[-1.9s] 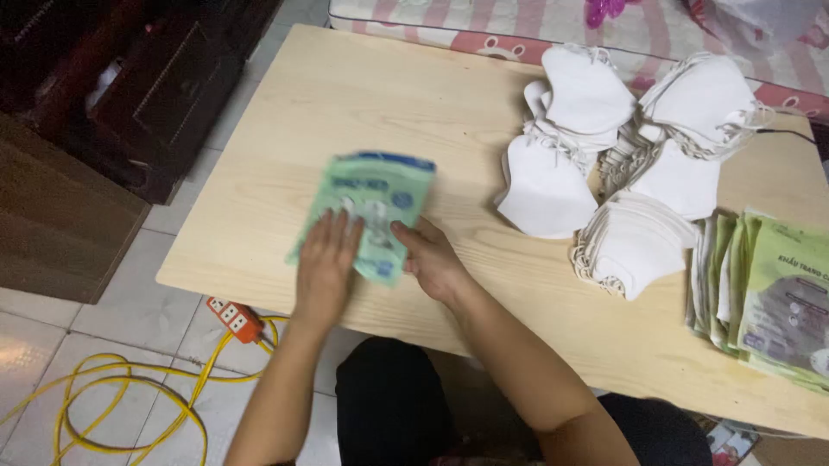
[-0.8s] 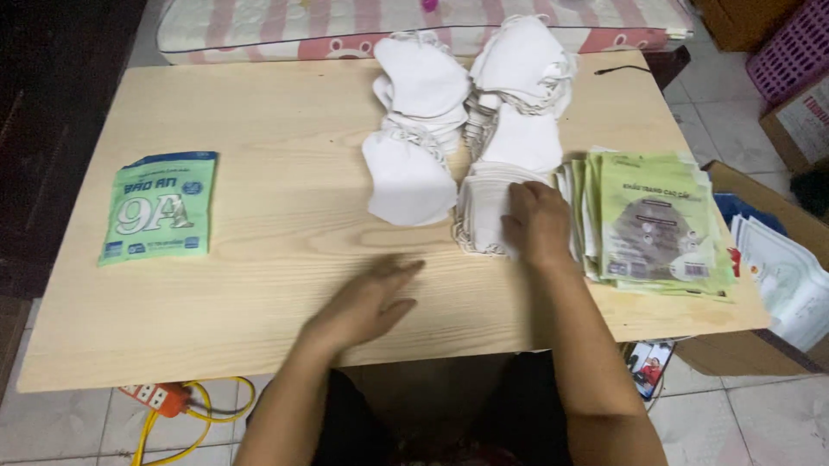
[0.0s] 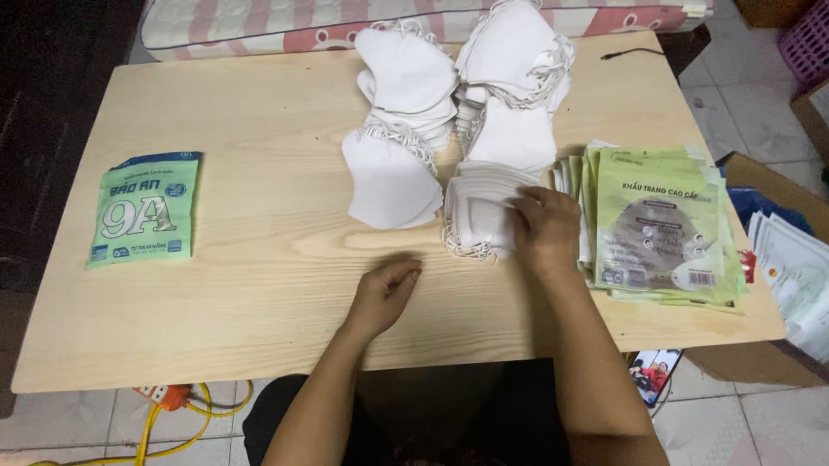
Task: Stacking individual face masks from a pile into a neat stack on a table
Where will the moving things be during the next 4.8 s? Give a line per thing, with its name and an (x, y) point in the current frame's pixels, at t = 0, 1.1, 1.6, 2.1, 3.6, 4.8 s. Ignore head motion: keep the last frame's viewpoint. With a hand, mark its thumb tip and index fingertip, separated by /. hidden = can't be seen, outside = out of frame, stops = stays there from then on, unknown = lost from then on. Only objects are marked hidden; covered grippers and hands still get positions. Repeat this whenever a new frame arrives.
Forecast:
small stack of white masks: (490, 217) (428, 287) (415, 285) (427, 290) (427, 290) (423, 284)
white face mask: hidden (483, 224) (470, 281) hidden hidden hidden
left hand: (414, 273)/(423, 264) (401, 269)/(414, 263) (394, 263)/(410, 258) (400, 267)/(416, 261) (395, 262)/(411, 253) (397, 261)/(409, 251)
right hand: (512, 210)/(514, 203) (486, 216)/(495, 198) (469, 271)/(469, 261) (431, 278)/(431, 269) (435, 267)/(435, 256) (485, 211)/(495, 205)

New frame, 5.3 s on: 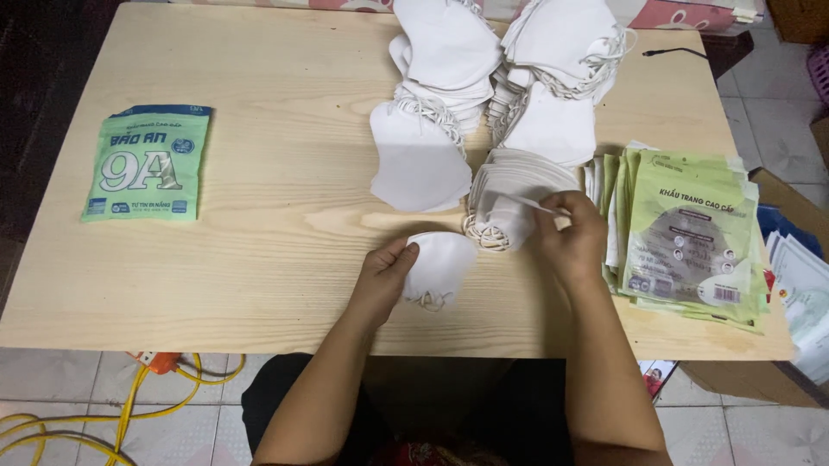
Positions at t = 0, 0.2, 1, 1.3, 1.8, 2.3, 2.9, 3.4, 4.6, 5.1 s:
small stack of white masks: (438, 268) (432, 264) (447, 276) (448, 275) (441, 270) (452, 278) (453, 279) (448, 275) (458, 276) (456, 272)
white face mask: (513, 217) (508, 242) hidden hidden hidden hidden hidden hidden hidden hidden
white face mask: hidden hidden hidden (506, 208) (508, 228) hidden hidden hidden hidden hidden
left hand: (416, 245)/(427, 235) (412, 244)/(423, 234) (424, 252)/(437, 242) (423, 250)/(436, 239) (420, 245)/(430, 234) (421, 246)/(434, 238) (427, 251)/(439, 242) (426, 246)/(436, 237) (430, 253)/(441, 241) (424, 252)/(442, 246)
right hand: (540, 205)/(546, 206) (526, 229)/(539, 212) (456, 249)/(462, 235) (520, 205)/(534, 194) (534, 220)/(540, 210) (461, 252)/(464, 240) (519, 203)/(532, 184) (537, 207)/(542, 205) (492, 224)/(500, 207) (530, 198)/(540, 197)

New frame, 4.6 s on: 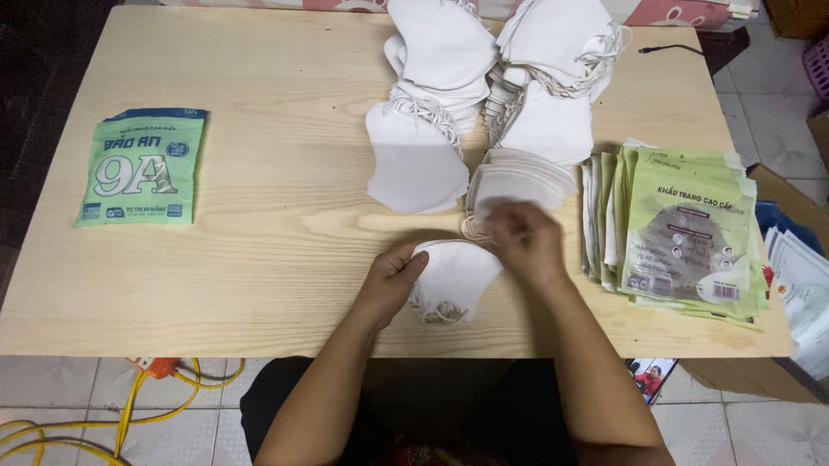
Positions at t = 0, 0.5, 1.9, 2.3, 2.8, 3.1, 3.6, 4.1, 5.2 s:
right hand: (488, 225)/(496, 207) (526, 197)/(536, 197) (513, 202)/(514, 193) (525, 197)/(534, 190) (522, 196)/(531, 184) (519, 194)/(528, 185) (524, 195)/(537, 187) (544, 187)/(548, 188) (471, 262)/(469, 244)

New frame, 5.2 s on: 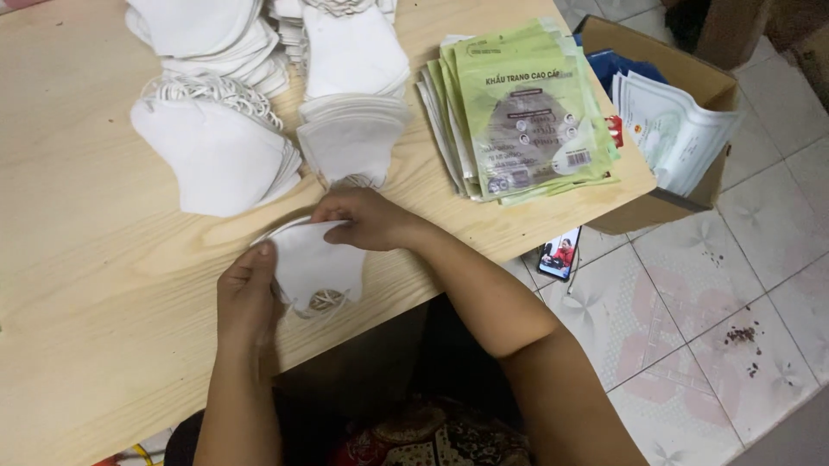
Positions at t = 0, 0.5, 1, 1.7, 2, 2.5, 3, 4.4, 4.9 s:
left hand: (265, 244)/(282, 244) (268, 246)/(283, 246) (280, 250)/(287, 243) (282, 246)/(289, 237) (270, 251)/(273, 239) (271, 246)/(285, 236) (275, 246)/(287, 235) stops
right hand: (326, 240)/(315, 222) (332, 229)/(325, 218) (326, 237)/(323, 227) (369, 143)/(372, 131) (365, 146)/(367, 127) (363, 146)/(365, 121) (366, 143)/(368, 142) (368, 153)/(370, 127) (363, 151)/(370, 128)

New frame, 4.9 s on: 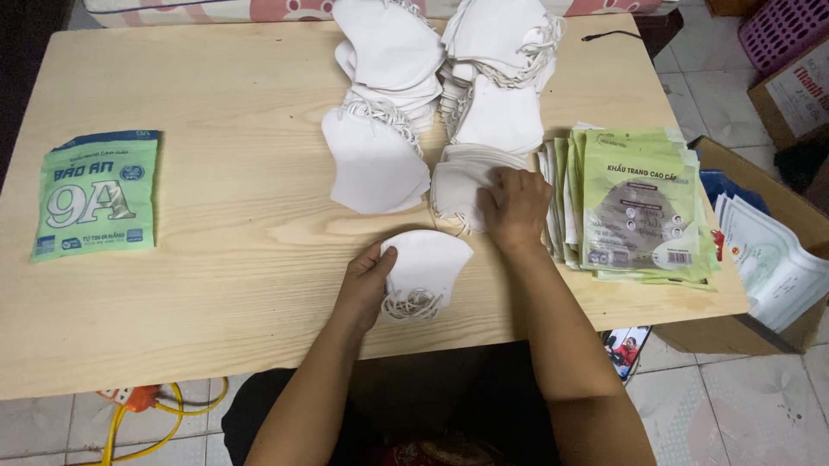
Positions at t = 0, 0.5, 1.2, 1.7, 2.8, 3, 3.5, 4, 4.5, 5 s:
white face mask: (466, 193) (485, 203) (438, 257) (461, 236) hidden hidden hidden hidden hidden hidden
white face mask: hidden hidden hidden hidden hidden (466, 188) (460, 200) (450, 243) hidden hidden
right hand: (482, 194)/(497, 178) (514, 190)/(526, 182) (454, 235)/(458, 225) (484, 216)/(489, 208) (438, 241)/(441, 236) (443, 226)/(449, 219) (478, 192)/(485, 187) (466, 221)/(469, 210) (487, 190)/(495, 175) (504, 189)/(517, 177)

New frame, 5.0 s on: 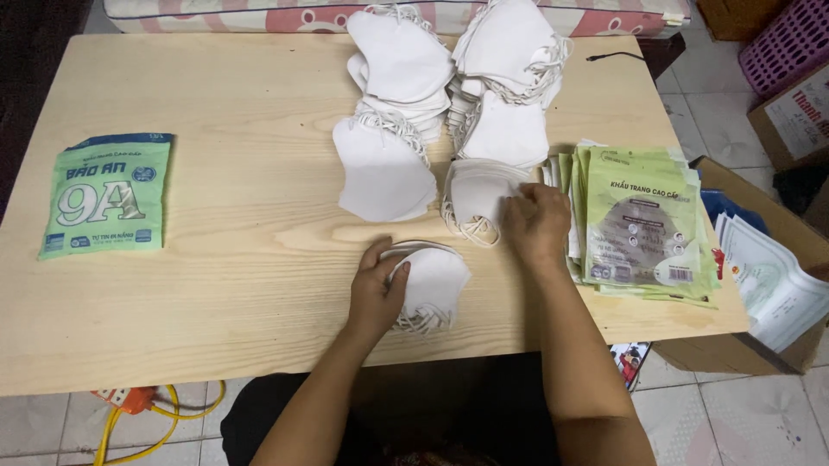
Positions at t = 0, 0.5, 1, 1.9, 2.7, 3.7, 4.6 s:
white face mask: (482, 197) (482, 197) (488, 217) hidden hidden hidden hidden
white face mask: hidden hidden hidden (482, 190) (483, 193) (442, 261) hidden
left hand: (404, 264)/(407, 256) (406, 259)/(415, 246) (387, 253)/(403, 246) (392, 245)/(408, 244) (403, 253)/(410, 253) stops
right hand: (511, 201)/(524, 191) (502, 205)/(521, 185) (525, 198)/(532, 193) (491, 204)/(497, 198) (509, 192)/(516, 187) (467, 238)/(469, 228) (504, 204)/(520, 184)

